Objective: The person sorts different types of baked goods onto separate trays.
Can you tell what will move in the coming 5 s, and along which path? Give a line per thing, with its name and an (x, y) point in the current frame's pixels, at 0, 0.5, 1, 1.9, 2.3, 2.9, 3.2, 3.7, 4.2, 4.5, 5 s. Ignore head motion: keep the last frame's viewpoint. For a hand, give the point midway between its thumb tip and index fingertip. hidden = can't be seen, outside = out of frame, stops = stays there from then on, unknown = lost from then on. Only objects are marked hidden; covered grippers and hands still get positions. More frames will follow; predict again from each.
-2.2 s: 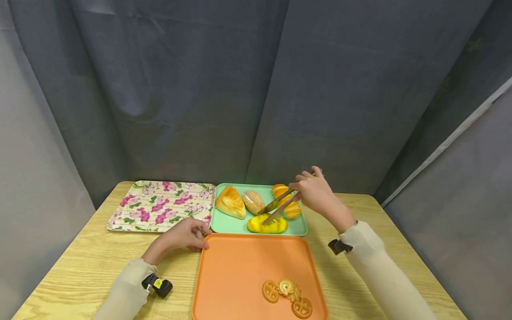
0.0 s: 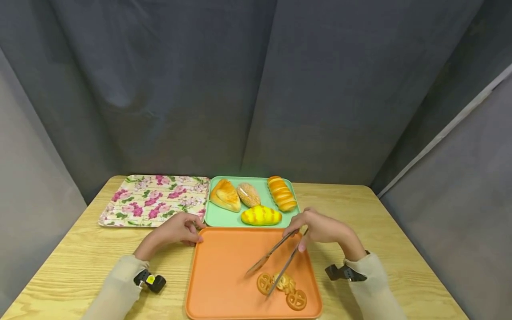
metal tongs: (280, 253) (279, 251) (276, 248) (272, 246) (270, 243) (271, 238) (274, 238) (273, 235) (271, 232) (271, 231) (269, 221)
pretzel-shaped cookie: (265, 284) (261, 277) (259, 274) (256, 268) (253, 264) (256, 258) (256, 259) (255, 255) (252, 251) (251, 248) (247, 235)
right hand: (298, 241) (296, 237) (294, 236) (291, 235) (288, 233) (290, 229) (292, 230) (293, 227) (291, 224) (291, 222) (289, 215)

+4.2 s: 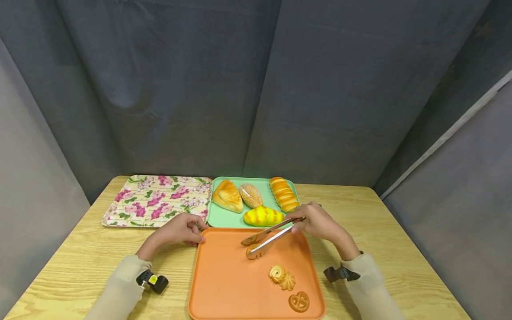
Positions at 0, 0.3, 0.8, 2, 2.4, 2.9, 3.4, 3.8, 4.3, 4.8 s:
metal tongs: (274, 233) (274, 232) (271, 222) (243, 178) (228, 181) (239, 191) (244, 199) (247, 208) (248, 212) (247, 213)
pretzel-shaped cookie: (254, 252) (254, 249) (249, 236) (220, 182) (225, 220) stops
right hand: (293, 225) (293, 223) (292, 216) (266, 176) (251, 179) (260, 188) (265, 200) (266, 206) (267, 210) (267, 214)

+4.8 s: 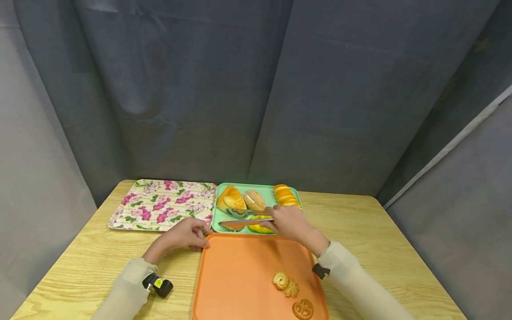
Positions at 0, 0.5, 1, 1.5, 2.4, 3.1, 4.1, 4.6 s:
metal tongs: (252, 218) (252, 218) (249, 213) (237, 192) (222, 190) (221, 192) (227, 190) (256, 191)
pretzel-shaped cookie: (230, 225) (231, 222) (229, 215) (218, 191) (206, 190) (204, 193) stops
right hand: (271, 219) (271, 221) (269, 216) (257, 200) (240, 197) (237, 199) (248, 193) (277, 195)

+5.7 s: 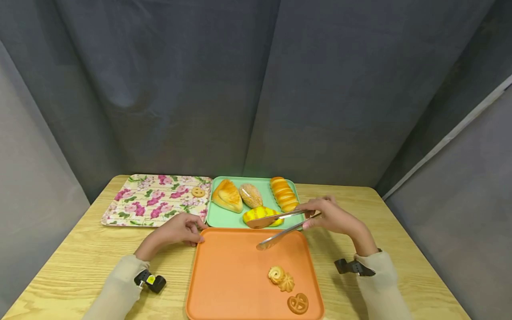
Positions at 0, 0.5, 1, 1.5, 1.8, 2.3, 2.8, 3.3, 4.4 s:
metal tongs: (285, 223) (293, 245) (288, 248) (281, 244) (277, 241) (275, 235) (276, 230) (273, 215) (225, 175)
round swirl cookie: (276, 274) (276, 274) (272, 271) (264, 264) (259, 261) (255, 253) (255, 247) (251, 227) (205, 182)
right hand: (305, 217) (314, 235) (309, 237) (302, 233) (297, 233) (297, 227) (298, 222) (297, 209) (249, 170)

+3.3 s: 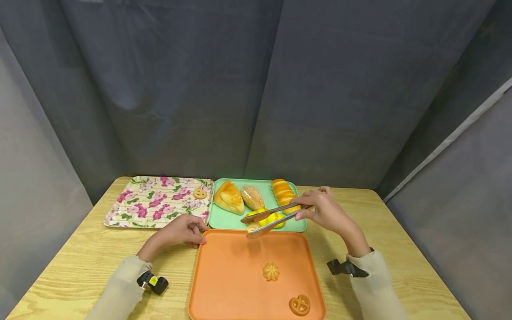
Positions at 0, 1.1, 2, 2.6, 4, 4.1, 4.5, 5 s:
metal tongs: (274, 217) (227, 176) (210, 194) (212, 195) (244, 199) (251, 200) (275, 210) (287, 234)
round swirl cookie: (253, 228) (207, 183) (194, 204) (196, 208) stops
right hand: (299, 210) (251, 172) (231, 188) (231, 190) (264, 194) (271, 195) (293, 206) (305, 224)

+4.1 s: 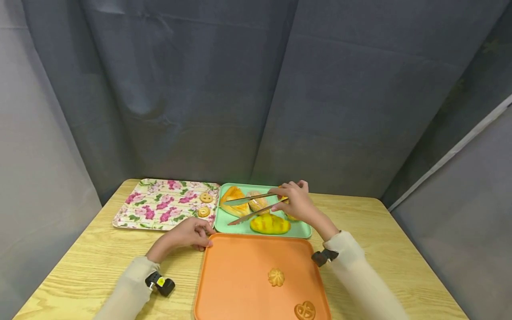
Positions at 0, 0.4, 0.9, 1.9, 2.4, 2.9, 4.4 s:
metal tongs: (258, 204) (281, 214) (293, 239) (289, 245) (283, 239) (280, 235) (277, 218)
flower-shaped ridged cookie: (276, 277) (276, 277) (276, 277) (267, 265) (261, 257) (256, 252) (254, 227)
right hand: (277, 200) (298, 211) (310, 229) (308, 237) (303, 233) (302, 228) (300, 214)

